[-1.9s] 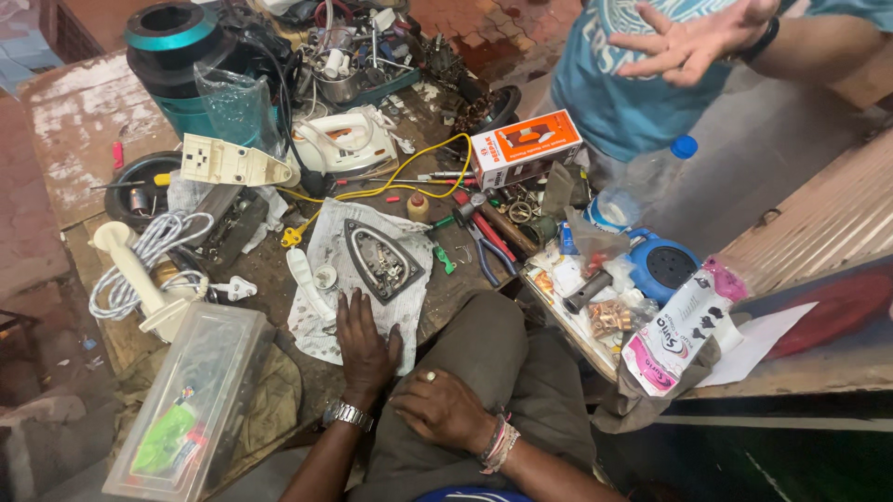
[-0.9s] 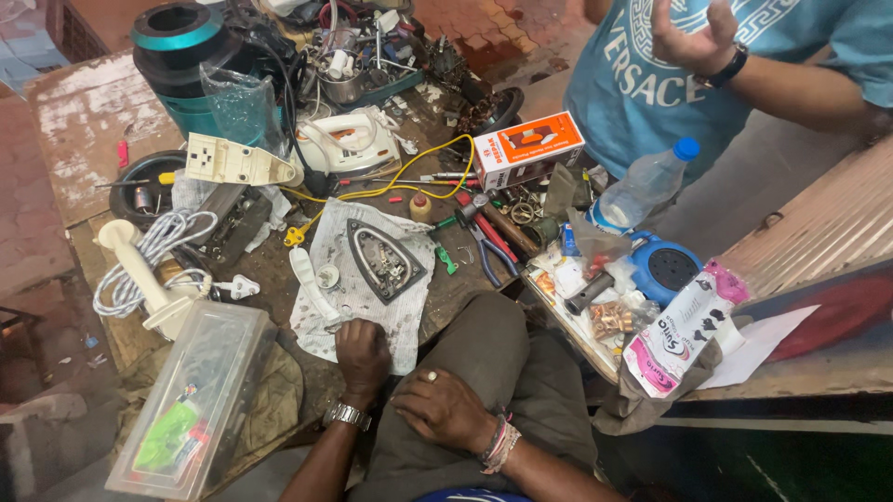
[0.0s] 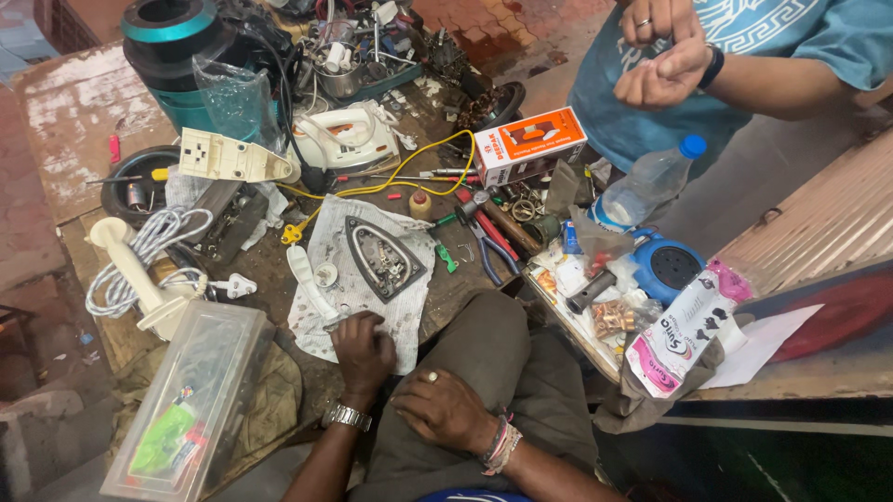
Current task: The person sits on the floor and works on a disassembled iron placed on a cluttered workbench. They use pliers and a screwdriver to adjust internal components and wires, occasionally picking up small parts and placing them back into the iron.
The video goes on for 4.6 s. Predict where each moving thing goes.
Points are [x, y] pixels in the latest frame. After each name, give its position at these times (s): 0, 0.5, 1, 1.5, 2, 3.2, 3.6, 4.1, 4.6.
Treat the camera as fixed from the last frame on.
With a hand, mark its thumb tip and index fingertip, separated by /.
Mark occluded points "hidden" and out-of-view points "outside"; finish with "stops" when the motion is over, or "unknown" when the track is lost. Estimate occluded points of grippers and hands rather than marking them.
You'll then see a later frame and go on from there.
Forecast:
left hand: [384, 333]/[379, 324] [377, 328]/[380, 338] [379, 323]/[380, 319] [368, 329]/[370, 306] [368, 322]/[362, 304] [370, 330]/[365, 306] [369, 332]/[366, 304] [372, 331]/[368, 301] [380, 335]/[377, 303]
right hand: [400, 414]/[394, 403] [400, 415]/[394, 404] [401, 416]/[395, 405] [400, 418]/[396, 407] [399, 417]/[393, 406] [402, 416]/[396, 405] [404, 417]/[397, 404] [402, 414]/[395, 403] [433, 227]/[445, 210]

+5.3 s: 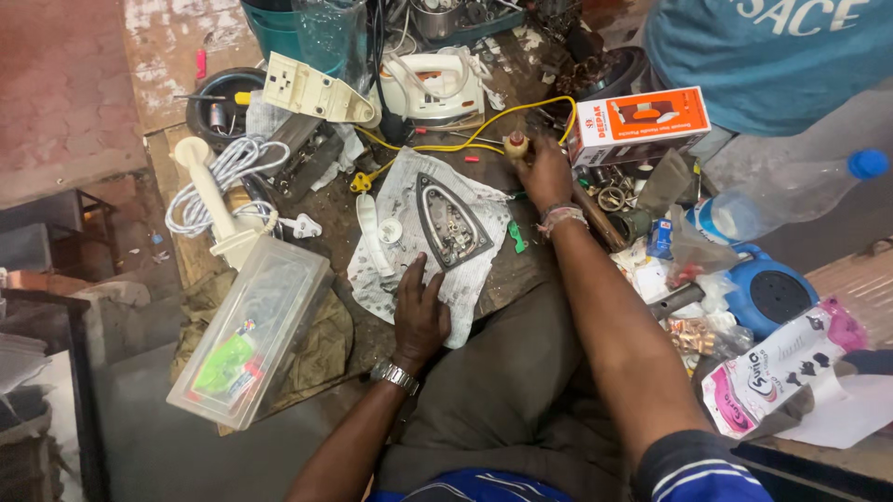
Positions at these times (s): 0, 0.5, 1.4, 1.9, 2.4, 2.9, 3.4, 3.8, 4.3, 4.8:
green-handled wire cutter: [516, 236] [516, 236] [516, 236] [516, 236] [527, 218] stops
green-handled screwdriver: [523, 193] [523, 193] [512, 195] [524, 211] [536, 213] stops
left hand: [436, 301]/[438, 271] [435, 301]/[436, 271] [435, 299]/[439, 275] [436, 299]/[440, 277] [435, 297]/[439, 275] [437, 298]/[440, 277] [436, 298]/[440, 275] [434, 300]/[436, 279] [382, 221]/[373, 218] [391, 222]/[388, 218]
right hand: [517, 162]/[531, 140] [524, 217]/[533, 211] [529, 210]/[528, 195] [535, 214]/[544, 212] [532, 211]/[541, 209] [526, 240]/[532, 232] [492, 249]/[501, 244] stops

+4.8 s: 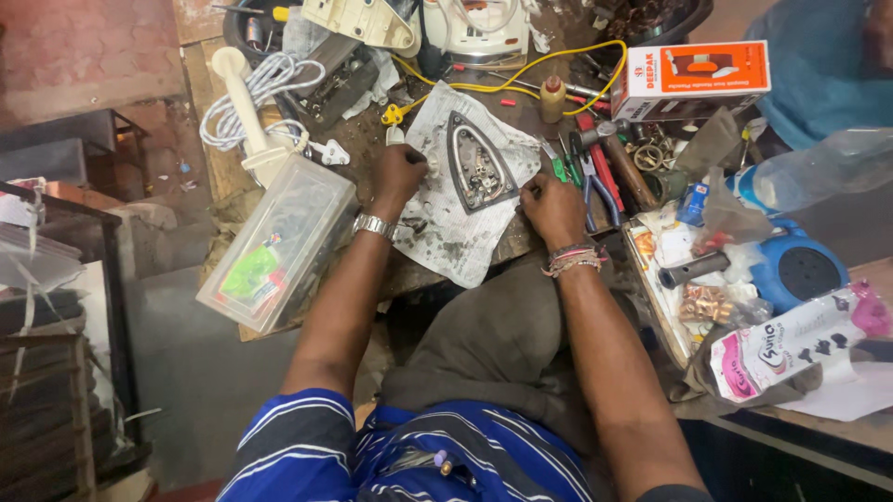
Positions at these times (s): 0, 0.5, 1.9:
round white plastic dial: [420, 172] [419, 172] [420, 149]
left hand: [424, 165]/[422, 161] [416, 163]/[419, 159] [410, 141]/[408, 134]

